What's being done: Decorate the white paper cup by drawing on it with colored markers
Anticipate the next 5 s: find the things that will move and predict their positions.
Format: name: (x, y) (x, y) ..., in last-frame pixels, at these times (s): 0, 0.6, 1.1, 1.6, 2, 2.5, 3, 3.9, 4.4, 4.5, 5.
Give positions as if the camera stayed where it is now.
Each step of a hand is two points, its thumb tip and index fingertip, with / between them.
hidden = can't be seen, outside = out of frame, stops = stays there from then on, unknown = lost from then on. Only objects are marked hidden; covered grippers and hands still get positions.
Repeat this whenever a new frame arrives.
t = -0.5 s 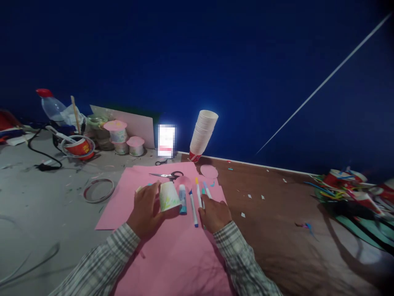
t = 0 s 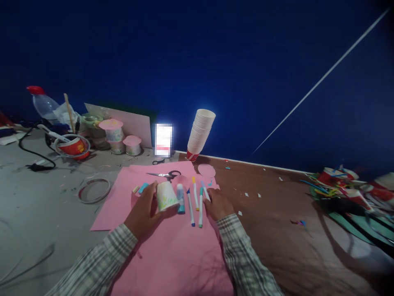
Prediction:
white paper cup with drawings: (166, 197) (165, 198) (164, 197) (164, 197) (164, 197) (164, 197) (164, 197) (164, 198) (163, 202) (163, 203) (163, 205)
light blue marker: (206, 194) hidden (169, 211) (177, 216) (174, 209) (170, 198) (217, 181) (182, 206) hidden hidden (188, 209)
light blue marker cap: (203, 186) (185, 180) hidden hidden hidden hidden hidden hidden hidden hidden hidden
left hand: (169, 209)/(160, 182) (164, 215)/(153, 181) (173, 236)/(179, 221) (177, 245)/(177, 257) (175, 237)/(176, 255) (182, 233)/(189, 220) unknown
right hand: (206, 199)/(206, 190) (202, 200)/(194, 195) (175, 229)/(172, 227) (181, 227)/(177, 242) (179, 230)/(172, 234) (189, 220)/(178, 232) (237, 182)/(224, 191) (180, 208)/(177, 201) (194, 208)/(188, 204) (203, 205)/(186, 195) (184, 206)/(182, 200)

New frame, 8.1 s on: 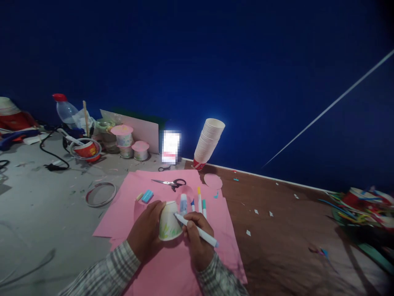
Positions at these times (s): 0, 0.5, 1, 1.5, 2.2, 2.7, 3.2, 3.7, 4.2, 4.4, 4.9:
light blue marker: (196, 229) (196, 229) (195, 229) (195, 231) hidden hidden (189, 238) (194, 239) (190, 235) (191, 236) (196, 232)

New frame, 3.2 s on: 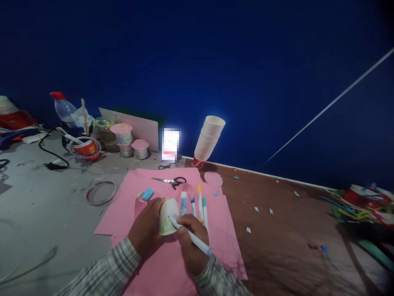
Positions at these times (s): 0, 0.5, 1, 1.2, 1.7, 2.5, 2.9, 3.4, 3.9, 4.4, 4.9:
light blue marker: (190, 235) (194, 237) (190, 233) (192, 233) (196, 230) (193, 234) (195, 229) (194, 236) (198, 226) (191, 227) (191, 226)
left hand: (174, 229)/(169, 201) (176, 230)/(169, 201) (176, 230)/(169, 201) (175, 229)/(169, 202) (179, 230)/(169, 202) (175, 229)/(167, 200) (178, 230)/(168, 201) (176, 230)/(166, 200) (174, 230)/(162, 197) (175, 235)/(163, 199) (174, 261)/(166, 201)
right hand: (182, 227)/(177, 223) (186, 228)/(180, 225) (182, 224)/(176, 221) (184, 225)/(178, 223) (188, 221)/(183, 219) (185, 226)/(179, 223) (187, 220)/(182, 217) (186, 225)/(182, 219) (191, 221)/(190, 206) (182, 227)/(185, 207) (181, 226)/(186, 207)

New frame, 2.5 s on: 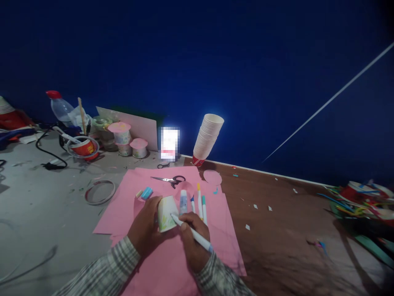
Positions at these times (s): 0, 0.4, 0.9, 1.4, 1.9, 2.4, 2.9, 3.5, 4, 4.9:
white paper cup with drawings: (167, 214) (168, 214) (167, 214) (168, 213) (169, 214) (174, 219) (172, 216) (172, 219) stops
light blue marker: (192, 232) (195, 227) (193, 233) (197, 224) (190, 225) (190, 224) (191, 225) (195, 234) (191, 234) (191, 232)
left hand: (175, 227)/(166, 199) (178, 228)/(167, 200) (176, 228)/(165, 199) (173, 228)/(161, 195) (174, 233)/(162, 197) (173, 259)/(165, 199) (176, 237)/(168, 199) (175, 235)/(170, 202) (173, 235)/(170, 203) (179, 234)/(170, 204)
right hand: (184, 224)/(178, 221) (186, 219)/(182, 215) (185, 223)/(181, 217) (190, 219)/(189, 204) (182, 225)/(184, 205) (180, 224)/(185, 205) (183, 221)/(187, 203) (186, 232)/(183, 220) (181, 229)/(176, 222) unknown

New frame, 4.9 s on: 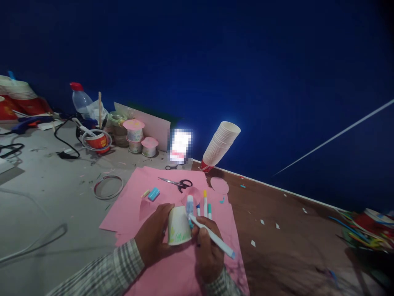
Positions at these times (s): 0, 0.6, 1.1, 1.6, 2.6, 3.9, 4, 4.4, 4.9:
light blue marker: (200, 242) (200, 241) (197, 249) (205, 235) hidden hidden hidden (201, 241) (198, 243)
left hand: (185, 242)/(179, 209) (181, 243)/(170, 201) (182, 241)/(174, 205) (183, 239)/(176, 207) stops

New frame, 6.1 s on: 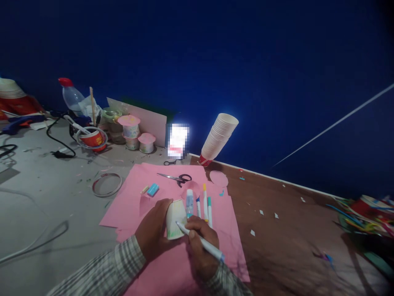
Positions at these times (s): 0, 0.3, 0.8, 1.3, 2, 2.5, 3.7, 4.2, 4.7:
light blue marker: (200, 241) (201, 240) (200, 242) (198, 244) (198, 246) (199, 247) (202, 244) (202, 237) (202, 231)

